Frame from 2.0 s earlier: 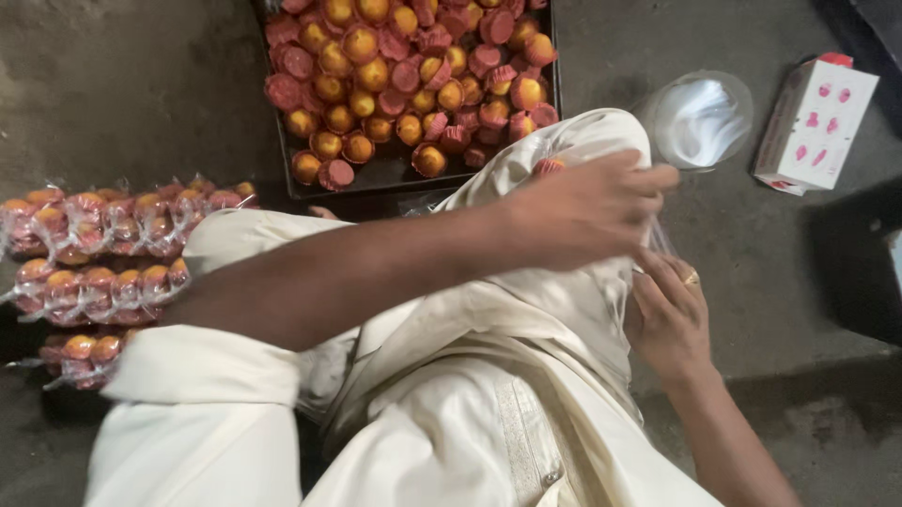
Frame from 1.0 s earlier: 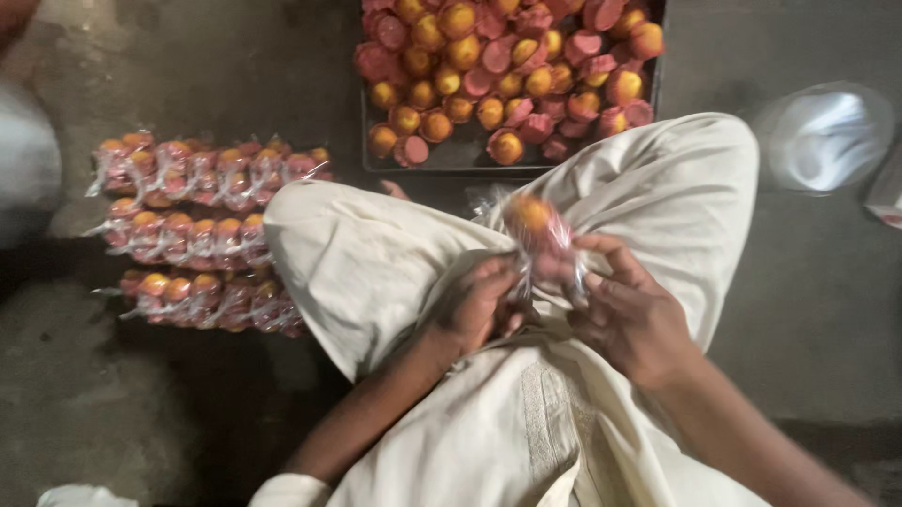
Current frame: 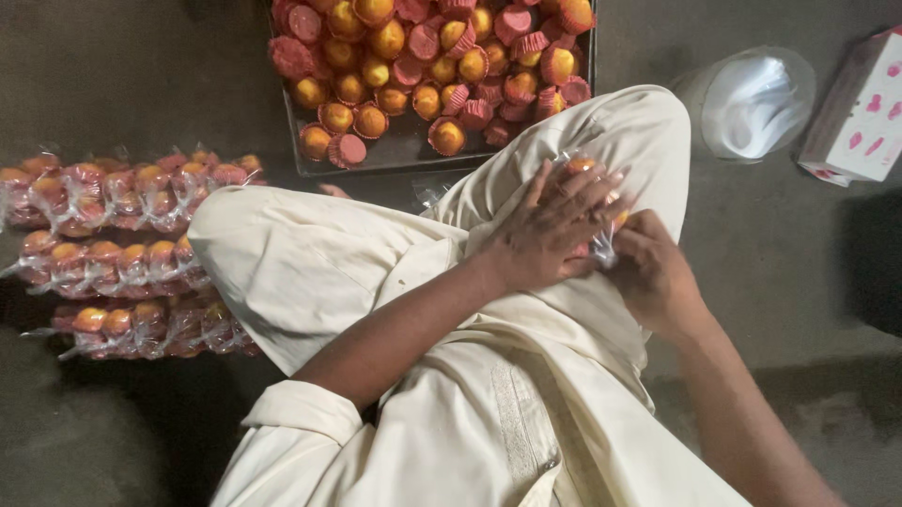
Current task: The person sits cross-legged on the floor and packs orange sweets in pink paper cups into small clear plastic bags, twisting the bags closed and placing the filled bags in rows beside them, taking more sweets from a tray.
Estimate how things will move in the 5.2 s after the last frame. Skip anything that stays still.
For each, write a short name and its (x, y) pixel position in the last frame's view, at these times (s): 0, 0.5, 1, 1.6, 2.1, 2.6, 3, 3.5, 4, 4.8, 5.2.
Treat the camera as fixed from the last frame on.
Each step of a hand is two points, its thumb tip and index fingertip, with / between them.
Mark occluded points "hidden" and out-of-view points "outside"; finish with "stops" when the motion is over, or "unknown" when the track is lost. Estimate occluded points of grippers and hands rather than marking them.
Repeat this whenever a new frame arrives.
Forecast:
clear plastic bag of sweets: (592, 208) (453, 255) (200, 350) hidden hidden hidden hidden hidden hidden hidden hidden
clear plastic bag: (430, 194) (430, 194) (430, 194) (423, 209) (480, 157) (446, 122) (419, 157) (480, 171) (429, 151) outside outside
handful of orange sweets in pink cups: hidden hidden hidden hidden hidden hidden hidden hidden hidden (484, 27) (460, 78)
left hand: (600, 261)/(627, 195) (467, 279)/(470, 271) (140, 362)/(169, 354) (209, 280)/(181, 274) (451, 182)/(457, 172) (373, 144)/(374, 141) (435, 175)/(423, 153) (463, 221)/(464, 190) (418, 188)/(422, 181) (420, 42)/outside (454, 77)/(460, 49)
right hand: (613, 262)/(598, 235) (500, 265)/(486, 248) (449, 220)/(431, 208) (428, 204)/(405, 193) (509, 122)/(510, 123) (534, 73)/(537, 81) (454, 199)/(447, 187) (494, 144)/(504, 130) (477, 189)/(466, 113) (488, 54)/outside (462, 115)/(452, 50)

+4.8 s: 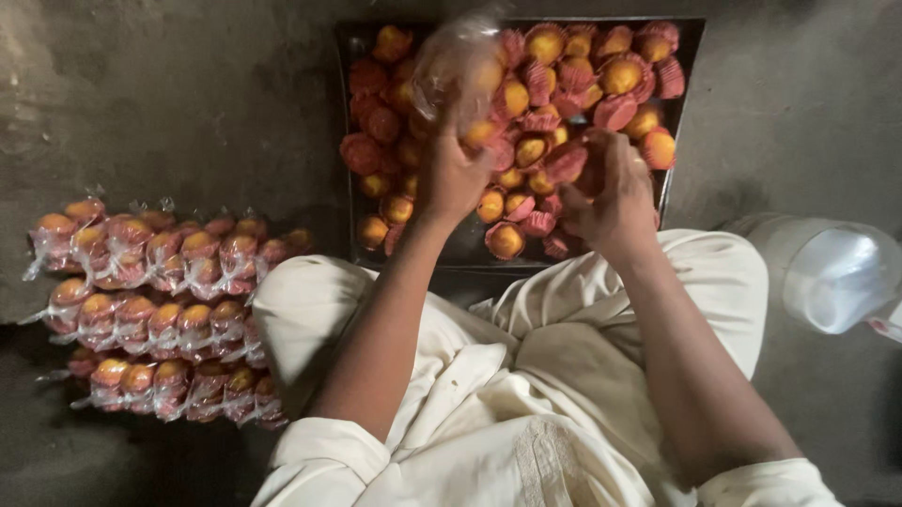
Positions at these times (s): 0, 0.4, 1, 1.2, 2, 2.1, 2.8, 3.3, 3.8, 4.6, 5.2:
clear plastic bag: (454, 68) (506, 126) (419, 239) (416, 252) (468, 263) (487, 241) (548, 346) (531, 324) (533, 291) (415, 256) (442, 251)
handful of orange sweets in pink cups: (567, 162) (537, 212) (514, 307) (521, 315) (559, 298) (583, 297) (553, 322) hidden hidden (407, 261) (437, 257)
handful of orange sweets in pink cups: hidden hidden hidden hidden hidden hidden hidden hidden (628, 223) (635, 173) (616, 137)
left hand: (491, 150)/(469, 98) (528, 206)/(537, 175) (486, 294)/(483, 262) (487, 305)/(486, 270) (529, 295)/(533, 272) (499, 286)/(488, 268) (579, 316)/(613, 303) (525, 292)/(541, 276) (501, 325)/(502, 322) (385, 263)/(395, 233) (412, 263)/(427, 232)
right hand: (566, 186)/(590, 136) (535, 251)/(540, 198) (533, 341)/(545, 305) (535, 349)/(563, 307) (531, 326)/(578, 267) (565, 320)/(614, 260) (559, 300)/(547, 291) (529, 295)/(518, 275) (500, 302)/(487, 287) (607, 198)/(634, 153) (596, 147)/(642, 101)

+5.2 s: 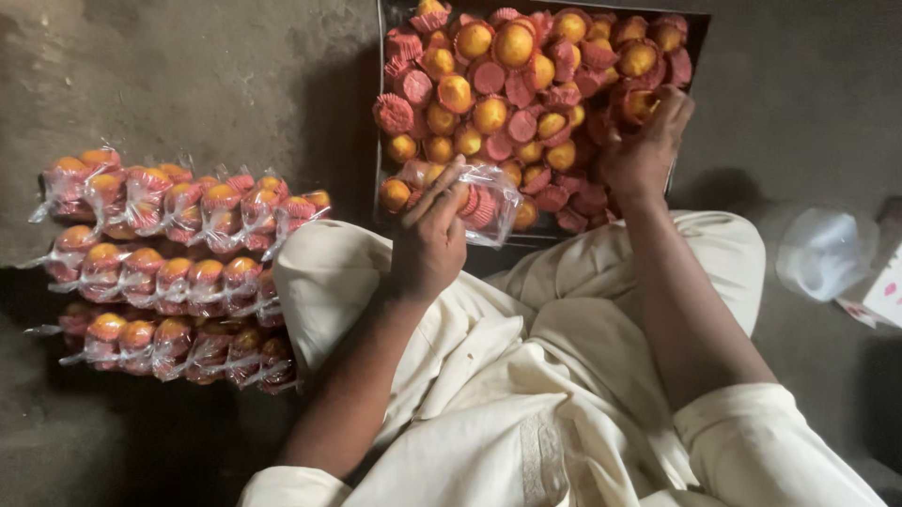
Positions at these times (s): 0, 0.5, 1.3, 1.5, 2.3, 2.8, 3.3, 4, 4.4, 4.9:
clear plastic bag: (476, 200) (484, 189) (556, 211) (592, 265) (645, 284) (600, 305) (547, 307) (672, 306) (667, 321) (539, 302)
handful of orange sweets in pink cups: (637, 110) (634, 111) (582, 221) hidden hidden hidden hidden hidden hidden hidden
left hand: (447, 210)/(465, 179) (455, 199)/(472, 166) (570, 265)/(616, 237) (727, 369)/(768, 366) (733, 417)/(735, 405) (593, 312)/(596, 296) (526, 355)/(547, 348) (702, 382)/(745, 321) (683, 391)/(729, 329) (585, 380)/(597, 369)
right hand: (613, 126)/(659, 82) (610, 115)/(662, 82) (557, 262)/(543, 255) (613, 308)/(600, 293) (692, 432)/(687, 416) (631, 355)/(639, 323) (608, 384)/(606, 342) (736, 335)/(754, 340) (682, 381)/(680, 362) (598, 401)/(574, 377)

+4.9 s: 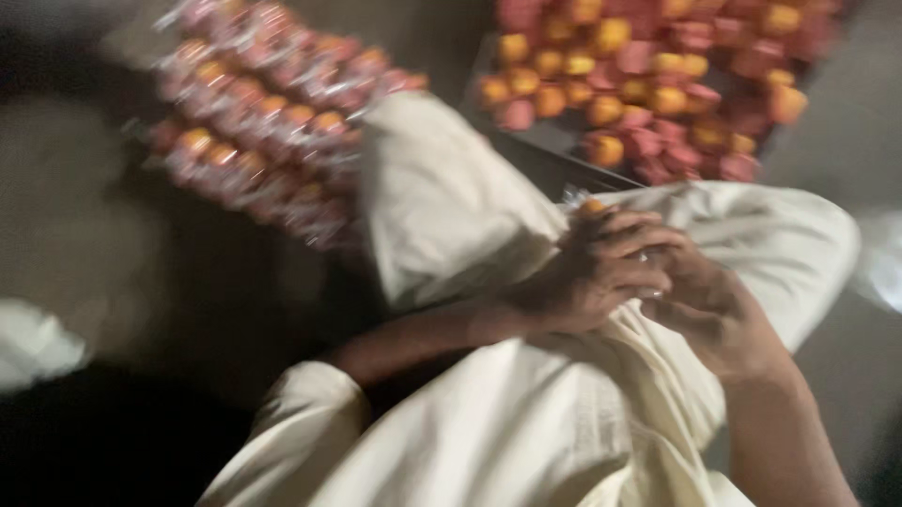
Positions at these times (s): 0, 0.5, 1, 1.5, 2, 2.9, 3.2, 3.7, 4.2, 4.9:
clear plastic bag: (606, 225) (301, 210) (356, 253) (370, 259) (370, 259) hidden hidden hidden hidden hidden
clear plastic bag: hidden hidden hidden hidden hidden outside outside (664, 212) (600, 200) (596, 178)
left hand: (636, 296)/(652, 288) (213, 223)/(238, 219) (335, 247)/(334, 234) (372, 231)/(360, 213) (445, 238)/(436, 209) (436, 187)/(425, 190) (537, 196)/(544, 171) (652, 271)/(681, 145) (583, 163)/(571, 171) (597, 177)/(561, 178)
right hand: (648, 310)/(633, 279) (601, 222)/(604, 210) (618, 202)/(624, 193) unknown

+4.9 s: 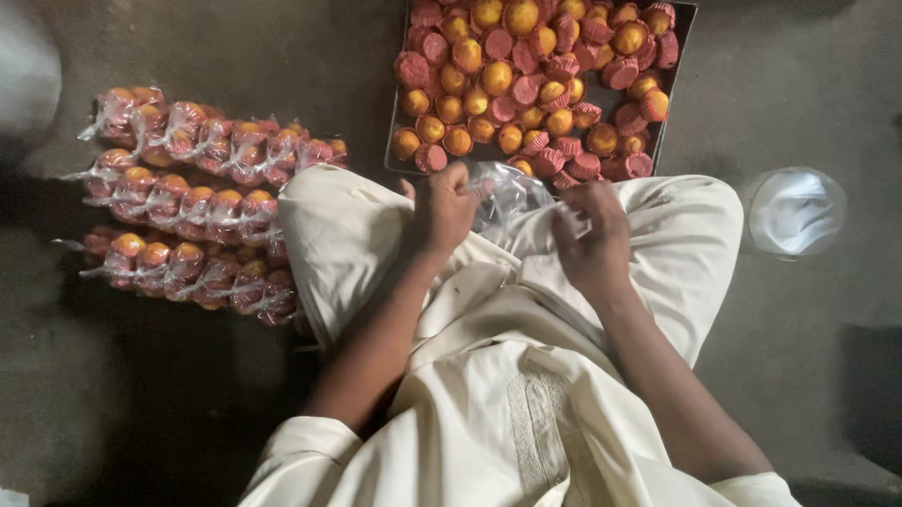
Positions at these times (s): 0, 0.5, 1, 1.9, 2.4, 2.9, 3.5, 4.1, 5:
clear plastic bag: (505, 197) (553, 229) (517, 175) (397, 19) (465, 67) (475, 151) (527, 217) (535, 238) (520, 156)
handful of orange sweets in pink cups: hidden hidden hidden (532, 87) (539, 130) (567, 176) (567, 191) (545, 176) (515, 155)
left hand: (506, 197)/(475, 203) (551, 255)/(561, 216) (496, 155)/(491, 154) (429, 80)/(413, 49) (494, 114)/(496, 101) (500, 165)/(502, 179) (537, 196)/(566, 172) (572, 181)/(598, 177) (491, 150)/(504, 129)
right hand: (548, 229)/(555, 215) (581, 211)/(590, 190) (546, 211)/(541, 172) (522, 108)/(537, 73) (528, 151)/(567, 116) (543, 193)/(603, 151) (550, 221)/(564, 172) (540, 197)/(532, 173) (588, 165)/(571, 141)

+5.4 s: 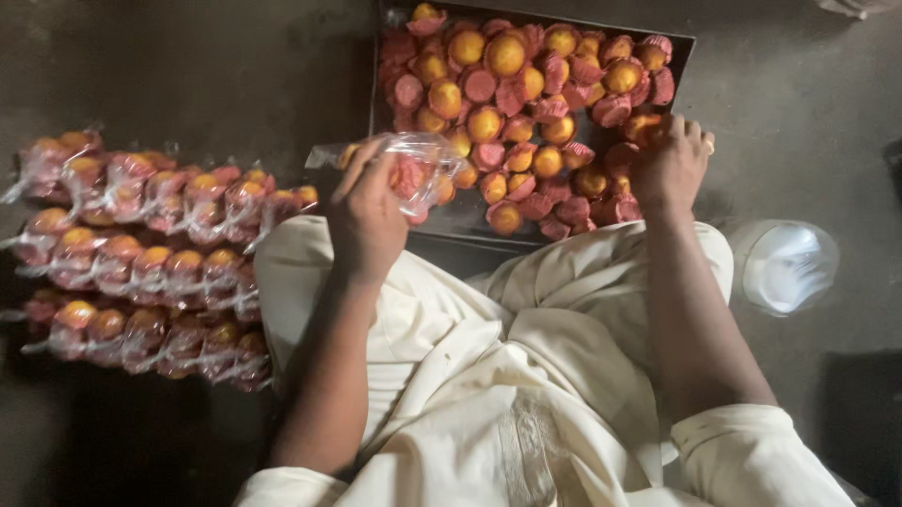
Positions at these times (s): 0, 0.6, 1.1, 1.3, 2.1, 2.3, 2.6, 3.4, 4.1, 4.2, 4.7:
clear plastic bag: (411, 169) (439, 168) (450, 169) (450, 170) (541, 252) (539, 223) (631, 308) (648, 373) (514, 351) (524, 338) (650, 345)
handful of orange sweets in pink cups: (407, 176) (432, 171) (442, 170) (442, 172) hidden hidden hidden hidden hidden hidden hidden
handful of orange sweets in pink cups: (641, 137) (570, 155) (566, 163) (561, 168) (564, 235) hidden hidden hidden hidden hidden hidden
left hand: (381, 173)/(393, 140) (404, 166)/(419, 136) (410, 168)/(424, 136) (413, 167)/(426, 136) (539, 256)/(561, 235) (607, 271)/(636, 260) (747, 411)/(757, 406) (646, 366)/(671, 350) (494, 365)/(495, 377) (504, 352)/(512, 360) (656, 383)/(662, 324)
right hand: (625, 146)/(643, 134) (557, 176)/(572, 144) (548, 192)/(573, 154) (546, 205)/(567, 159) (532, 271)/(530, 241) (568, 270)/(566, 257) (651, 332)/(645, 305) (682, 406)/(685, 401) (567, 414)/(549, 378) (554, 403)/(553, 354) (654, 369)/(684, 337)

